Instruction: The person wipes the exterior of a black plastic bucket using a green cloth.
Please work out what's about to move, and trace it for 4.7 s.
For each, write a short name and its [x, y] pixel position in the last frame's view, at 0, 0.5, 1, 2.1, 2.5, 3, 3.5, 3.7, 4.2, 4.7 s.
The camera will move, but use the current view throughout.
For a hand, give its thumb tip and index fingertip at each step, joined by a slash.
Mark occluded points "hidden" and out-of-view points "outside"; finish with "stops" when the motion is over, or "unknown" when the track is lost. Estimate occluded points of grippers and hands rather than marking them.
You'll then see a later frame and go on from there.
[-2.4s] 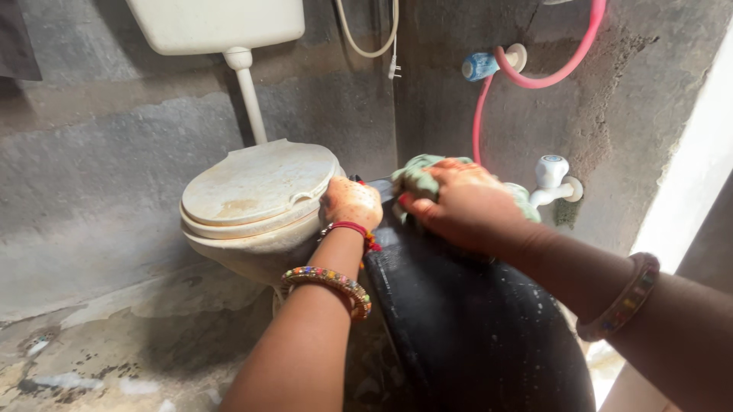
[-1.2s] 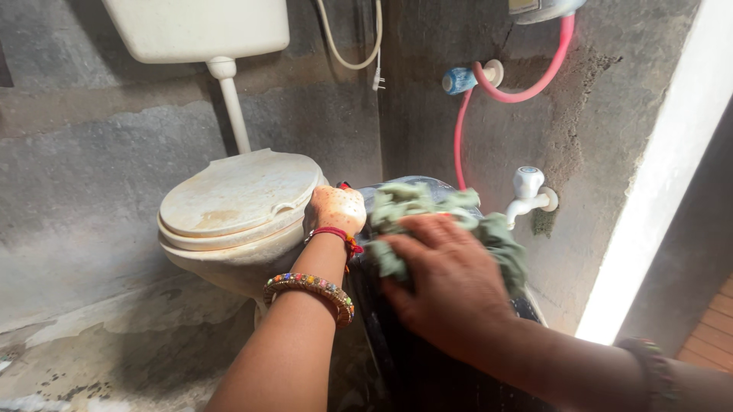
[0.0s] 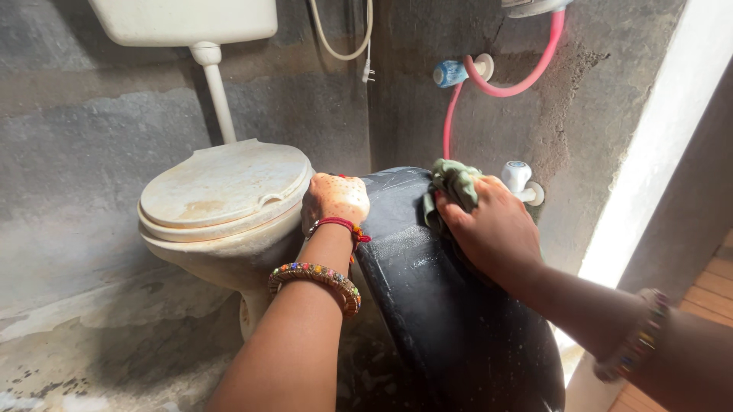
black plastic bucket: [452, 300] [444, 307] [414, 317] [464, 298] [459, 325] [462, 299] [460, 326] [467, 319] [472, 321] [465, 297]
green cloth: [456, 192] [442, 189] [435, 247] [442, 183] [477, 214] [452, 189] [466, 214] [451, 204] [470, 203] [474, 194]
left hand: [338, 215]/[338, 210] [345, 209]/[343, 204] [350, 209]/[347, 207] [365, 199]/[359, 202] [367, 197]/[360, 202] [356, 190]/[348, 202] [368, 185]/[360, 192] [373, 187]/[366, 193] [379, 171]/[370, 185] [376, 192]/[367, 193]
right hand: [441, 200]/[454, 193] [393, 227]/[398, 194] [370, 301]/[371, 254] [420, 208]/[420, 184] [418, 235]/[446, 197] [434, 190]/[448, 184] [408, 241]/[438, 204] [401, 232]/[419, 196] [409, 239]/[427, 205] [458, 193]/[473, 197]

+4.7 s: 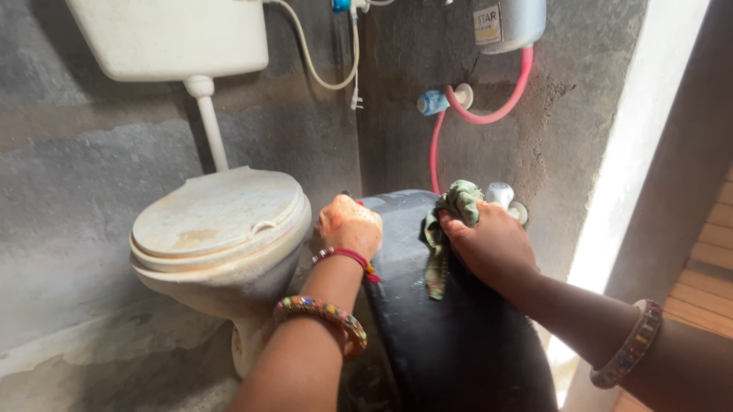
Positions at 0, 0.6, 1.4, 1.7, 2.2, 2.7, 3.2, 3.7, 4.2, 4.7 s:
black plastic bucket: [452, 315] [415, 358] [419, 353] [430, 370] [450, 351] [440, 358] [435, 364] [444, 357] [435, 352] [428, 372]
green cloth: [456, 215] [424, 244] [441, 254] [429, 277] [472, 244] [437, 258] [433, 280] [458, 253] [446, 245] [422, 277]
left hand: [363, 216]/[355, 217] [319, 272]/[294, 244] [326, 274]/[302, 259] [338, 252]/[329, 251] [365, 248]/[350, 245] [346, 258]/[329, 251] [345, 254]/[331, 247] [362, 258]/[344, 248] [345, 260]/[327, 251] [344, 267]/[328, 246]
right hand: [441, 215]/[455, 218] [394, 259]/[427, 229] [423, 259]/[443, 250] [376, 336]/[388, 281] [469, 244]/[479, 244] [407, 295]/[418, 255] [396, 326]/[407, 279] [449, 260]/[469, 245] [442, 252]/[451, 243] [386, 331]/[388, 287]

